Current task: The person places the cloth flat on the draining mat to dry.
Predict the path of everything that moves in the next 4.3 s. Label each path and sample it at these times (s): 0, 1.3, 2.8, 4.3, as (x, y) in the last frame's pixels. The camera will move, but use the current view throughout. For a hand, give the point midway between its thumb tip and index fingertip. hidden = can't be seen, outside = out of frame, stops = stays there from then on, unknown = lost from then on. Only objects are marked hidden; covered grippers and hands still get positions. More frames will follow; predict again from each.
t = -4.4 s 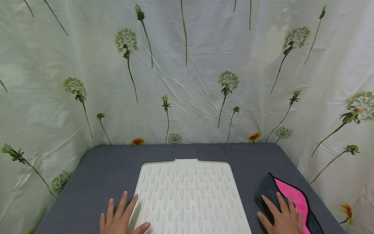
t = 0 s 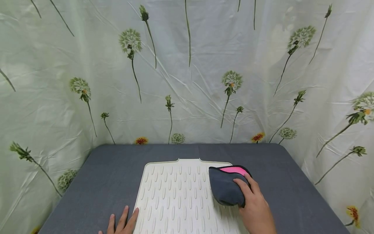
pink and gray cloth: (229, 185) (205, 190) (201, 195) (205, 199)
right hand: (236, 194) (212, 199) (205, 208) (217, 208)

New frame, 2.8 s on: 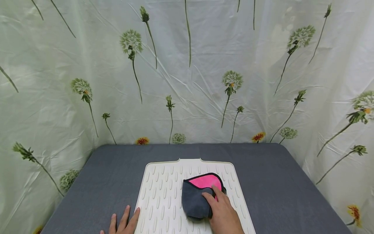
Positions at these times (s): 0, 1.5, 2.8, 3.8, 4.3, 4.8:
right hand: (206, 207) (218, 208) (235, 215) (235, 217) (234, 221) (233, 225)

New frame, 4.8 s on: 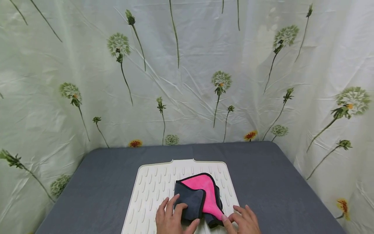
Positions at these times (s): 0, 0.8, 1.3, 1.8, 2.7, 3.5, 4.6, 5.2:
left hand: (191, 217) (191, 216) (189, 219) (186, 218) (178, 216) (173, 217) (166, 216) (162, 212)
right hand: (224, 223) (223, 226) (222, 220) (220, 220) (222, 217) (224, 215) (228, 214) (231, 214)

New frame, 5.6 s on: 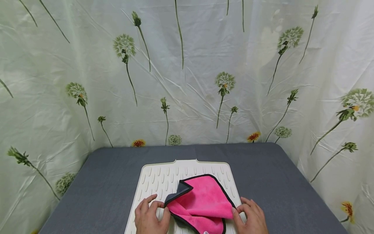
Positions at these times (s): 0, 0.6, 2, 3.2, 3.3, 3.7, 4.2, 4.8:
pink and gray cloth: (201, 203) (199, 203) (197, 203) (195, 203) stops
left hand: (164, 210) (159, 208) (149, 207) (144, 208) (144, 209) (142, 212) stops
right hand: (234, 214) (236, 214) (240, 215) (242, 215) (242, 215) (242, 216) (240, 218) (243, 216)

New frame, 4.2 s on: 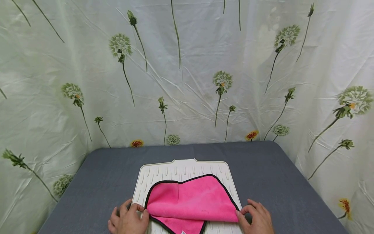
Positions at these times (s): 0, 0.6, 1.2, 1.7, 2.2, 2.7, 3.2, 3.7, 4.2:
left hand: (141, 214) (140, 214) (165, 218) (181, 227) (185, 233) outside outside outside outside

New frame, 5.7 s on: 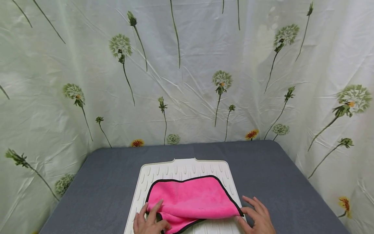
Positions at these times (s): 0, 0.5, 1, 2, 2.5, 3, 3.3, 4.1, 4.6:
left hand: (167, 233) (163, 233) (160, 233) outside outside outside outside outside outside

